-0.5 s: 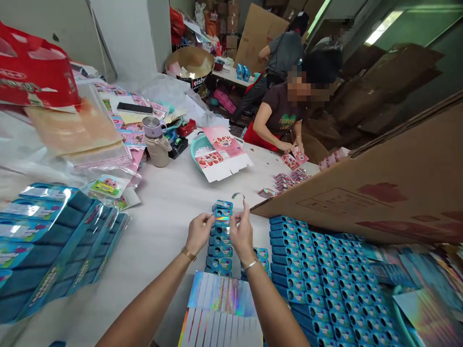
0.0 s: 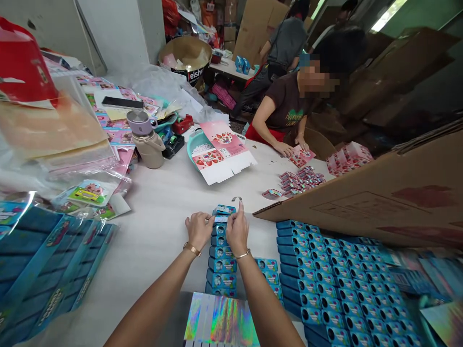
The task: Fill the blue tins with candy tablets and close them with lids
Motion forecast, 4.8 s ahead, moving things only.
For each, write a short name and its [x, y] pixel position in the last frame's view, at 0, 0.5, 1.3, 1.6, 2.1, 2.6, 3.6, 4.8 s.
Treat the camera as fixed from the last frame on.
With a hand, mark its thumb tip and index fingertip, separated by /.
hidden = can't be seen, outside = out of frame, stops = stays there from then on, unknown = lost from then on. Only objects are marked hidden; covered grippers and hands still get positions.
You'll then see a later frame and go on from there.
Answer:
holographic sticker strip: [221, 219] [221, 220] [233, 247] [233, 237] [227, 212] [226, 211] [223, 213] [216, 228]
holographic sticker strip: [237, 199] [235, 200] [227, 264] [197, 249] [182, 249] outside outside [182, 233]
left hand: [214, 217]/[213, 222] [216, 218]/[216, 225] [212, 254]/[220, 250] [193, 246]/[190, 243] [182, 246]/[177, 238] outside/[192, 319] outside/[141, 340] [212, 242]/[183, 225]
right hand: [233, 216]/[241, 202] [232, 218]/[239, 201] [232, 269]/[231, 271] [236, 242]/[234, 235] [230, 222]/[229, 216] [230, 222]/[228, 218] stops

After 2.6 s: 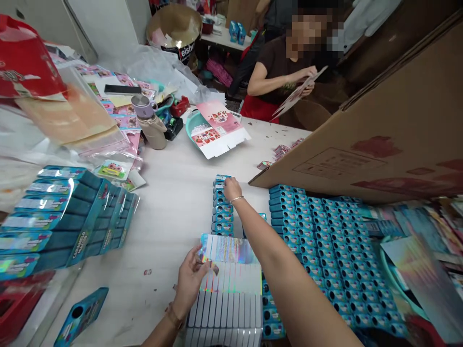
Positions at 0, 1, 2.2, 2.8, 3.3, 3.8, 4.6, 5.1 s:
holographic sticker strip: [223, 178] [220, 181] [215, 191] [216, 188] [217, 187] [217, 186] [215, 187] [207, 199]
holographic sticker strip: [211, 266] [178, 271] [188, 196] [196, 187] [196, 186] [196, 187] [196, 187] [187, 191]
left hand: [210, 259]/[201, 243] [173, 268]/[169, 260] [212, 200]/[188, 190] [218, 190]/[197, 181] stops

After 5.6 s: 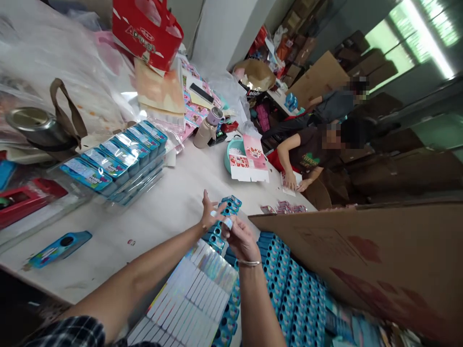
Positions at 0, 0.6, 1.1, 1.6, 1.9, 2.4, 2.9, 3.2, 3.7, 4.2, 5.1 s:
holographic sticker strip: [227, 223] [185, 334] [184, 317] [191, 293] [190, 292] hidden hidden hidden [198, 285] stops
holographic sticker strip: [205, 194] [174, 270] [178, 259] [189, 246] [186, 244] [199, 301] [204, 297] [200, 286] [185, 285] stops
left hand: [226, 204]/[206, 191] [178, 314]/[170, 258] [181, 307]/[173, 260] [190, 287]/[189, 254] [187, 286]/[186, 253] [192, 298]/[207, 280] [215, 304]/[213, 273] [204, 285]/[210, 266] [190, 257]/[182, 235] [229, 200]/[226, 193] [232, 201]/[235, 196]
right hand: [233, 225]/[230, 230] [199, 346]/outside [196, 325]/[195, 333] [197, 294]/[202, 292] [195, 294]/[201, 290] [246, 316]/[226, 292] [216, 309]/[212, 320] [209, 296]/[205, 305] [203, 293]/[204, 299] [238, 220]/[238, 217] [238, 204]/[239, 197]

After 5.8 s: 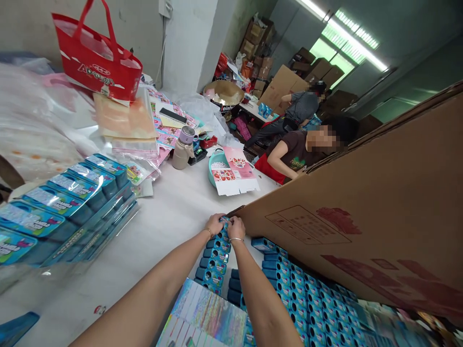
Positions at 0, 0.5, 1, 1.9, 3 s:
holographic sticker strip: [225, 221] [223, 218] [228, 260] outside outside
left hand: [225, 222]/[226, 215] [225, 223]/[225, 213] [226, 220]/[219, 211] outside outside

